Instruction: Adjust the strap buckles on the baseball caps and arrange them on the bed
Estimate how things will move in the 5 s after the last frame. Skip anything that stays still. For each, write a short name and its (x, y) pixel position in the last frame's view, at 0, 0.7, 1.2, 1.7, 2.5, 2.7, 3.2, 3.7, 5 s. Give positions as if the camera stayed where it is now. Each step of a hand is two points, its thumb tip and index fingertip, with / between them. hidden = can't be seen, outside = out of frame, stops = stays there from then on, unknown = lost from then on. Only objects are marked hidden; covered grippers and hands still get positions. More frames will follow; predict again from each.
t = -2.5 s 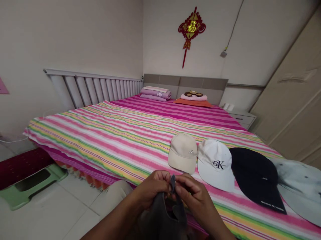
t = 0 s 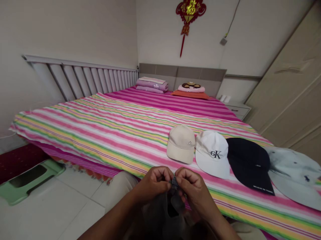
gray "Always" baseball cap: (163, 213) (163, 216) (164, 216) (162, 214) (162, 212) (162, 213) (163, 213) (162, 214) (169, 207)
left hand: (173, 186)/(167, 184) (172, 187)/(169, 184) (175, 189)/(169, 187) (174, 179)/(170, 178) (171, 176)/(168, 178) (172, 178)/(168, 179) (173, 178)/(169, 180) (170, 183)/(169, 183) (162, 177)/(167, 178)
right hand: (175, 176)/(179, 184) (173, 180)/(179, 185) (176, 180)/(178, 179) (179, 184)/(174, 180) (178, 183)/(172, 177) (176, 182)/(170, 180) (179, 186)/(175, 180) (172, 189)/(171, 175) (176, 172)/(174, 168)

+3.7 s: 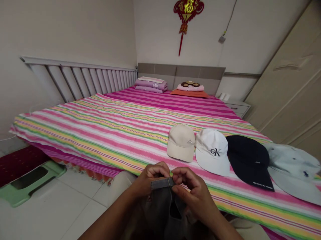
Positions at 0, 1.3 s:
gray "Always" baseball cap: (164, 211) (170, 204)
left hand: (170, 181)/(170, 181) (163, 176)/(167, 176)
right hand: (173, 186)/(172, 173) (177, 170)/(175, 167)

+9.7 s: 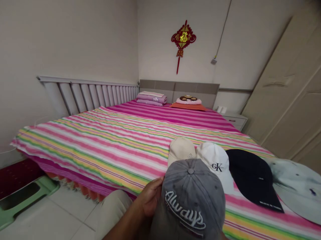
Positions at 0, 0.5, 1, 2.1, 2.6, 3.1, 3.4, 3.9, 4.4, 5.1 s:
gray "Always" baseball cap: (192, 200) (176, 190) (151, 177) (156, 146) stops
left hand: (166, 176)/(177, 177) (152, 163)/(156, 161) (133, 162)/(133, 157) (150, 138)/(153, 139) (148, 141)/(149, 143) unknown

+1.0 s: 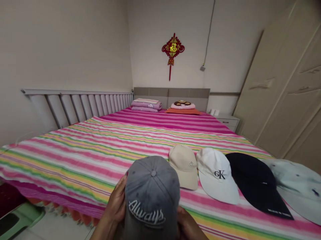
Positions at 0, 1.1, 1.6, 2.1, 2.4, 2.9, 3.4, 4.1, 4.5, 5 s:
gray "Always" baseball cap: (152, 197) (155, 157) stops
left hand: (131, 179)/(131, 173) (148, 148)/(151, 148) (146, 152)/(147, 154) unknown
right hand: (164, 211)/(159, 206) (160, 170)/(162, 172) (159, 173)/(162, 175) (191, 185)/(191, 191) (186, 181)/(189, 184) (208, 195)/(211, 199) (217, 193)/(224, 195) unknown

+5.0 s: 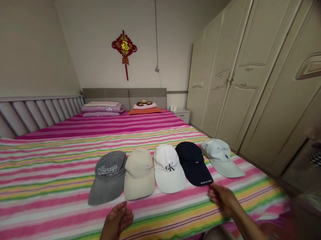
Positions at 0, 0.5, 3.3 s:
left hand: (130, 206)/(125, 203) (130, 206)/(125, 202) outside/(118, 219)
right hand: (212, 182)/(215, 184) (225, 170)/(226, 171) (179, 224)/(180, 198)

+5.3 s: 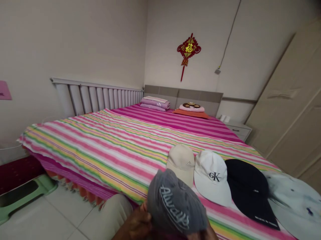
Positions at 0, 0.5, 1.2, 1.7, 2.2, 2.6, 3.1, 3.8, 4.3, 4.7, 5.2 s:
gray "Always" baseball cap: (176, 205) (183, 221) (178, 230) outside outside outside outside outside outside outside outside
left hand: (152, 218)/(158, 203) (148, 217)/(157, 210) (156, 198)/(163, 194) (174, 225)/(176, 220) (176, 232)/(173, 228) (175, 228)/(170, 226) (178, 227)/(175, 229) (180, 225)/(180, 230) (181, 227)/(173, 229) (179, 226)/(175, 232) (180, 229)/(176, 235)
right hand: (201, 204)/(184, 204) (206, 217)/(203, 212) outside/(184, 214) (187, 209)/(184, 210) (184, 232)/(174, 221) (184, 233)/(174, 224) (186, 225)/(181, 228) (190, 218)/(189, 230) (187, 238)/(176, 218) (185, 221)/(183, 235) (186, 231)/(178, 223)

